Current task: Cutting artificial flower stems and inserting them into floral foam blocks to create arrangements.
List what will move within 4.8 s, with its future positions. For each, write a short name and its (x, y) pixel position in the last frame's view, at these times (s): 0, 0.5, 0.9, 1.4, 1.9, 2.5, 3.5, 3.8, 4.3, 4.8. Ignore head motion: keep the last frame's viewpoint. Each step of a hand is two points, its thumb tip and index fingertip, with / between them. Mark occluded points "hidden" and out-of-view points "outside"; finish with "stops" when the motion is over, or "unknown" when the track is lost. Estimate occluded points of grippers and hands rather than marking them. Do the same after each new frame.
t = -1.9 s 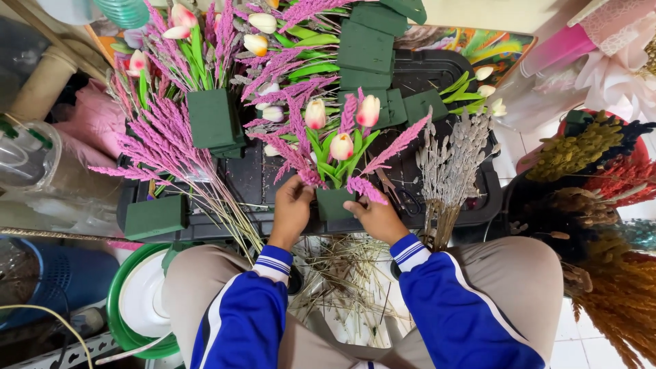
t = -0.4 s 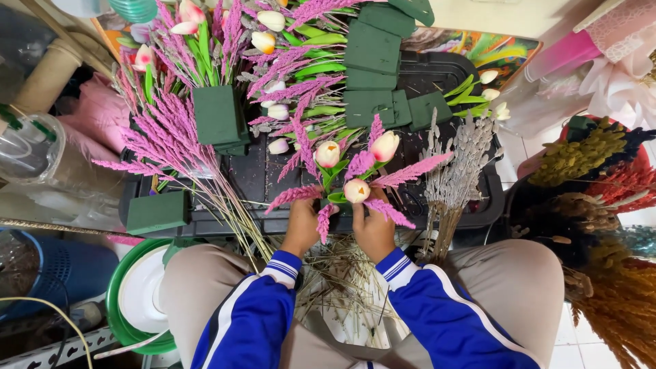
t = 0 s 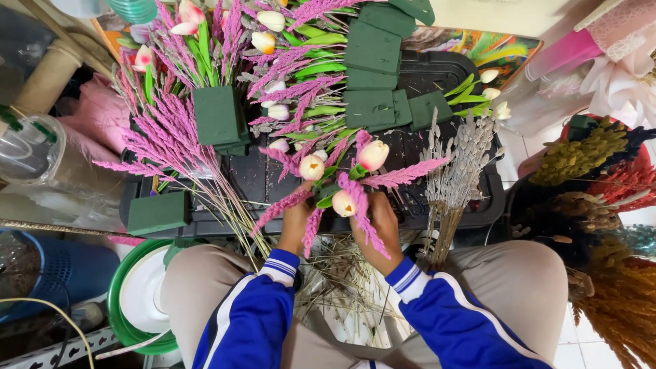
tulip arrangement in green foam block: (338, 190) (340, 165) (351, 173) (361, 179) (357, 179) (359, 182) stops
pink feathery stem: (367, 225) (380, 180) (386, 164) (403, 166) (394, 164) (398, 168) (432, 161) (436, 152) (416, 165) (403, 179)
left hand: (329, 197)/(326, 181) (343, 199)/(338, 188) (353, 209)/(349, 197) (359, 217)/(358, 206) (357, 213)/(353, 204) (356, 215)/(353, 207) (358, 213)/(355, 203) (359, 212)/(358, 201) (359, 214)/(358, 203) (355, 214)/(354, 200)
right hand: (354, 207)/(360, 207) (360, 234)/(362, 222) (376, 206)/(376, 201) (382, 195)/(380, 201) (377, 200)/(379, 197) (376, 197)/(376, 197) (401, 181)/(394, 186) (404, 178)/(400, 185) (386, 190)/(383, 200) (376, 201)/(374, 208)

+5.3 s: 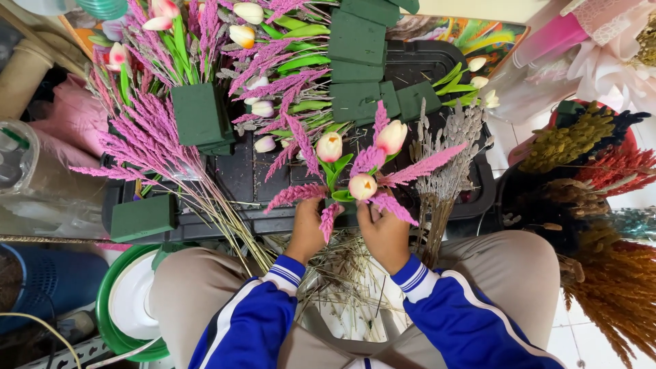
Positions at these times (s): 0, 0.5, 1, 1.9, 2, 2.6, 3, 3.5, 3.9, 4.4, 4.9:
tulip arrangement in green foam block: (348, 180) (352, 182) (353, 178) (353, 178) (351, 176) (350, 178) (351, 181) (346, 183) (340, 177) (312, 158) (299, 151)
pink feathery stem: (393, 207) (357, 219) (410, 190) (384, 218) (378, 209) (349, 205) (346, 213) (351, 217) (328, 213) (291, 183) hidden
left hand: (345, 203)/(343, 191) (343, 205)/(343, 194) (347, 207)/(339, 193) (346, 209)/(341, 196) (345, 208)/(339, 194) (341, 208)/(339, 194) (342, 210)/(341, 194) (343, 207)/(339, 199) (330, 203)/(330, 190) (317, 183)/(310, 172) (304, 184)/(294, 173)
right hand: (359, 204)/(366, 215) (342, 205)/(344, 202) (365, 194)/(362, 199) (343, 205)/(356, 203) (347, 204)/(361, 223) (350, 203)/(348, 206) (352, 208)/(356, 214) (343, 204)/(348, 210) (341, 209)/(345, 211) (342, 231)/(345, 228) (420, 198)/(442, 194)

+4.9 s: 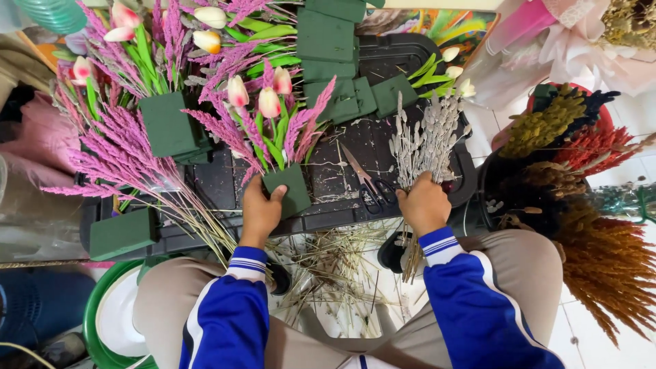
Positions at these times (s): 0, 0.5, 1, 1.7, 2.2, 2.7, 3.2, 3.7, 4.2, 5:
small grey dried sprig: hidden (424, 148) (395, 148) (354, 163) (349, 161) (321, 156) (331, 156) (343, 148) (343, 154) (329, 153)
left hand: (283, 186)/(273, 177) (292, 193)/(260, 184) (353, 222)/(353, 208) (355, 220)/(355, 217) (354, 220)/(355, 215) (333, 202)/(337, 204) (339, 207)/(340, 210) (345, 204)/(347, 204) (347, 209)/(349, 207) (341, 205)/(343, 206)
right hand: (401, 191)/(423, 186) (421, 177)/(422, 173) (394, 191)/(385, 192) (368, 216)/(361, 214) (365, 210)/(361, 213) (351, 217)/(349, 219) (356, 242)/(352, 247) (367, 235)/(368, 222) (359, 227)/(360, 227) (346, 230)/(350, 240)

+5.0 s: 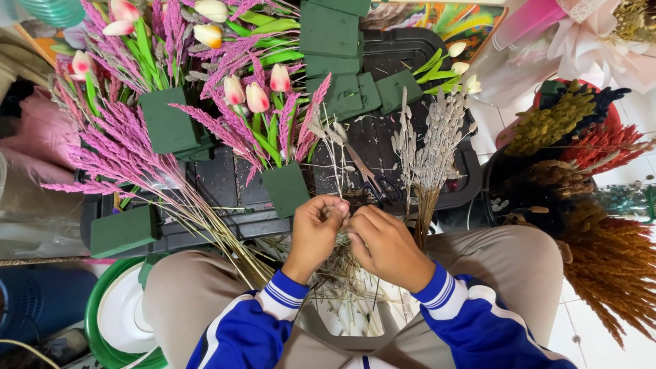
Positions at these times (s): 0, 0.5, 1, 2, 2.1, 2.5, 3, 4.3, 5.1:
small grey dried sprig: (333, 151) (323, 142) (340, 148) (331, 148) (333, 147) (363, 164) (369, 170) (343, 154) (325, 142)
dark blue-handled scissors: (368, 175) (368, 175) (368, 175) (368, 177) (368, 176) (369, 177) (369, 177) (370, 175) (381, 180)
left hand: (345, 204)/(347, 204) (332, 195)/(334, 201) (346, 204)/(347, 203) (338, 204)/(342, 201) (337, 202)/(341, 199) (339, 207)/(342, 206) (340, 212)/(342, 212) (321, 201)/(323, 200) (319, 193)/(322, 192)
right hand: (350, 229)/(355, 239) (368, 272)/(375, 286) (349, 228)/(353, 230) (380, 205)/(387, 189) (377, 207)/(387, 191) (395, 165)/(393, 145) (393, 162)/(390, 157) (380, 197)/(385, 176) (383, 200)/(392, 184)

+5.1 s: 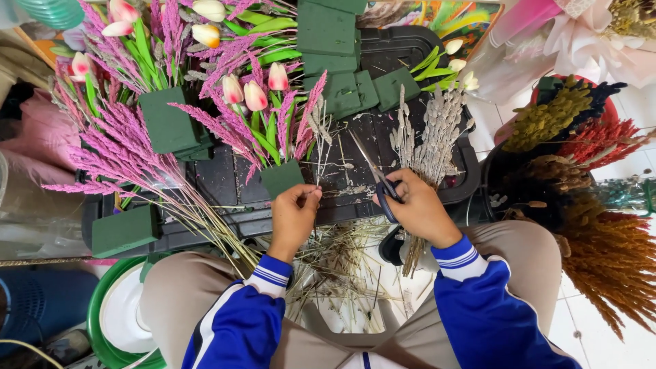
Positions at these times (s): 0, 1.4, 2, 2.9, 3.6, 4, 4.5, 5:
small grey dried sprig: (322, 140) (268, 146) (296, 140) (329, 133) (337, 133) (327, 135) (289, 125) (271, 120)
dark blue-handled scissors: (378, 176) (346, 226) (337, 237) (383, 187) (375, 189) (370, 189) (379, 205) (383, 208)
left hand: (317, 191)/(320, 190) (299, 173)/(297, 173) (312, 180)/(313, 179) (325, 190)/(332, 182) (321, 189)/(327, 182) (317, 188)/(322, 183) (294, 175)/(293, 168) (287, 173)/(284, 167)
right hand: (380, 196)/(389, 181) (342, 244)/(348, 234) (337, 235)/(323, 261) (397, 208)/(385, 178) (391, 206)/(383, 183) (385, 213)/(379, 186) (386, 229)/(383, 209) (390, 234)/(387, 216)

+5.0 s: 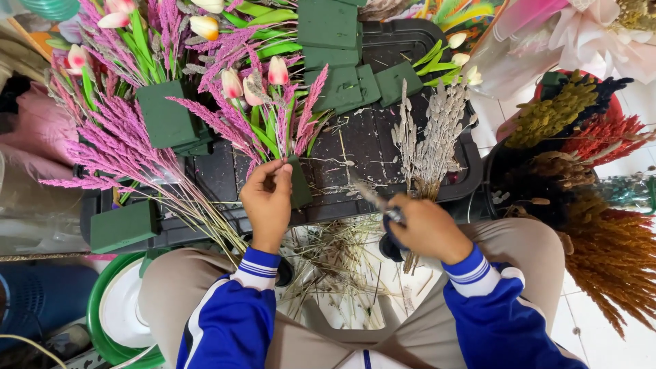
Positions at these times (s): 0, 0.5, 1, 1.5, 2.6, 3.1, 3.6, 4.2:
small grey dried sprig: (271, 115) (286, 120) (295, 125) (313, 131) (242, 105) (239, 103) (280, 106) (307, 108)
dark blue-handled scissors: (383, 205) (380, 183) (359, 220) (357, 222) (357, 223) (354, 221) (346, 214) (340, 220)
left hand: (287, 168)/(284, 162) (299, 173)/(296, 166) (305, 175)/(302, 169) (319, 182)/(316, 176) (266, 148)/(260, 143) (265, 146)/(260, 142) (291, 156)/(287, 150) (305, 164)/(302, 158)
right hand: (390, 231)/(387, 213) (384, 208)/(388, 189) (372, 236)/(362, 219) (375, 239)/(366, 223) (377, 240)/(367, 222) (374, 240)/(365, 223) (359, 230)/(347, 209) (359, 232)/(344, 212)

